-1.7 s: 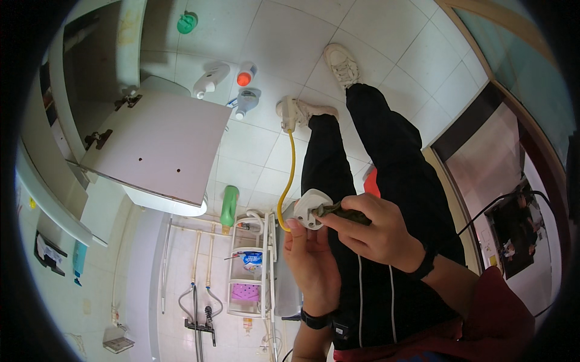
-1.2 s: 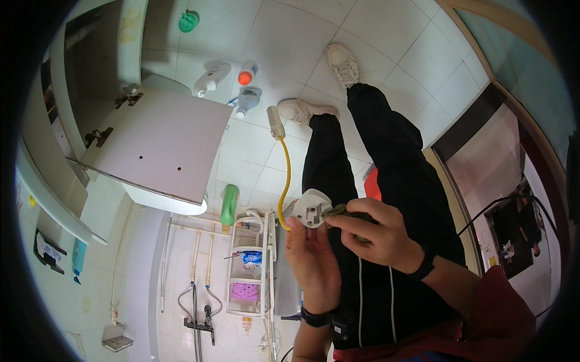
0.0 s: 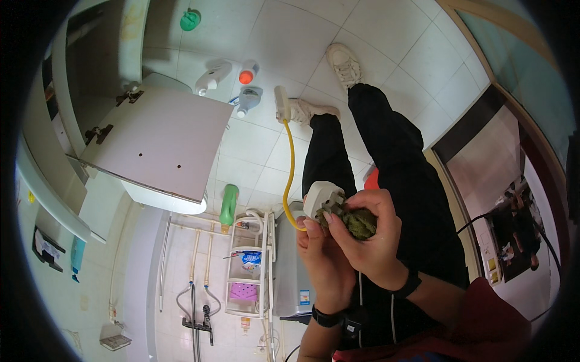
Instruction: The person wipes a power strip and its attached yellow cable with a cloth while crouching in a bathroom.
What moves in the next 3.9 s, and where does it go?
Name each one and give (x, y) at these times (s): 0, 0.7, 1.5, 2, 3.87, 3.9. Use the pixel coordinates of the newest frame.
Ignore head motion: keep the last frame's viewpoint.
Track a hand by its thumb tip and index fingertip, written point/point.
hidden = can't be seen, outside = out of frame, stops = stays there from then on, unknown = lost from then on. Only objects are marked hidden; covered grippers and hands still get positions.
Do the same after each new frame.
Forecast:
white power strip with yellow cable: (282, 104) (297, 106) (311, 105) (307, 83) (212, 203) (210, 205)
olive green cloth: (355, 221) (359, 226) (372, 202) (372, 197) (291, 207) (291, 210)
left hand: (306, 221)/(320, 206) (296, 222)/(315, 199) (321, 245)/(323, 234) (359, 265)/(359, 250) (209, 270)/(236, 187) (207, 271)/(238, 187)
right hand: (330, 220)/(352, 201) (338, 221)/(347, 209) (362, 190)/(364, 179) (350, 169)/(349, 160) (246, 214)/(236, 179) (242, 215)/(234, 176)

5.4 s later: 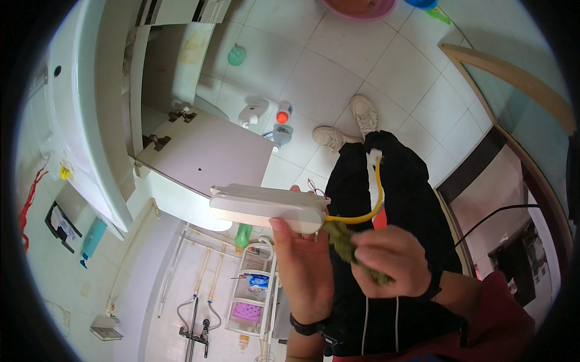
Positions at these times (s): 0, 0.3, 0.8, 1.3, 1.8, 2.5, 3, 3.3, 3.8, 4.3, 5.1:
white power strip with yellow cable: (268, 207) (269, 213) (267, 213) (288, 205) (291, 204) (312, 218) (294, 201) (299, 206) (306, 198) (322, 199) (349, 212)
olive green cloth: (352, 249) (322, 210) (330, 226) (384, 248) (307, 209) (297, 193) (329, 217) (293, 189) (317, 198) (328, 177) (324, 171)
left hand: (266, 220)/(281, 194) (284, 227)/(299, 197) (276, 227)/(285, 200) (279, 219)/(291, 194) (317, 232)/(306, 206) (334, 234)/(313, 205) (318, 223)/(290, 195) (326, 226)/(301, 197) (335, 220)/(303, 201) (342, 220)/(317, 198) (356, 230)/(326, 208)
right hand: (352, 272)/(345, 263) (326, 237)/(321, 219) (340, 240)/(344, 224) (393, 216)/(383, 213) (331, 232)/(311, 225) (313, 208)/(296, 198) (336, 243)/(320, 209) (331, 217)/(305, 190) (343, 224)/(319, 206) (356, 208)/(325, 193) (359, 195)/(335, 184)

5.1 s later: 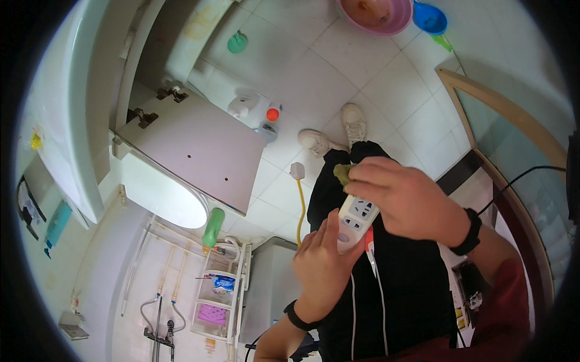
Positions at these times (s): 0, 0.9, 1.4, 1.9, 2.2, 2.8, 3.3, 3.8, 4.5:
white power strip with yellow cable: (357, 217) (352, 224) (354, 221) (358, 230) (357, 246) (364, 270) (362, 268) (365, 265) (368, 256)
olive green cloth: (343, 173) (353, 187) (356, 177) (370, 195) (374, 217) (376, 241) (385, 241) (391, 236) (405, 215)
left hand: (362, 236)/(335, 212) (357, 241)/(337, 217) (357, 242)/(336, 217) (348, 252)/(338, 223) (347, 262)/(336, 228) (360, 282)/(353, 249) (356, 285)/(347, 254) (359, 284)/(351, 251) (358, 274)/(346, 242)
right hand: (376, 200)/(355, 188) (379, 219)/(356, 208) (381, 206)/(360, 193) (375, 203)/(367, 199) (372, 224)/(358, 219) (378, 254)/(375, 251) (380, 254)/(372, 243) (380, 242)/(373, 233) (400, 204)/(391, 201)

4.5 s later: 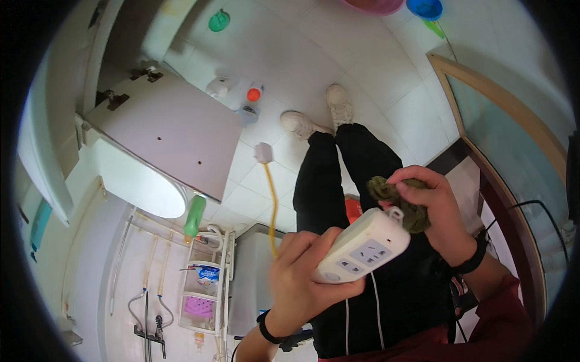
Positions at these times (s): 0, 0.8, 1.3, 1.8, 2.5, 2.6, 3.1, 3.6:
white power strip with yellow cable: (362, 248) (246, 148) (228, 75) (170, 8) (117, 21) (123, 9) (123, 4) (130, 7)
olive green cloth: (403, 203) (372, 121) (302, 72) (303, 10) (286, 27) (285, 29) (294, 29) (298, 28)
left hand: (350, 268)/(337, 233) (281, 168)/(260, 145) (208, 83)/(256, 57) outside/(176, 6) (125, 21)/(117, 15) (132, 13)/(122, 2) (133, 11)/outside outside/(137, 2)
right hand: (397, 190)/(387, 186) (366, 115)/(376, 116) (301, 102)/(285, 87) (296, 14)/(286, 0) (280, 49)/(280, 49) (283, 50)/(281, 51) (290, 52)/(289, 50) (289, 49)/(290, 47)

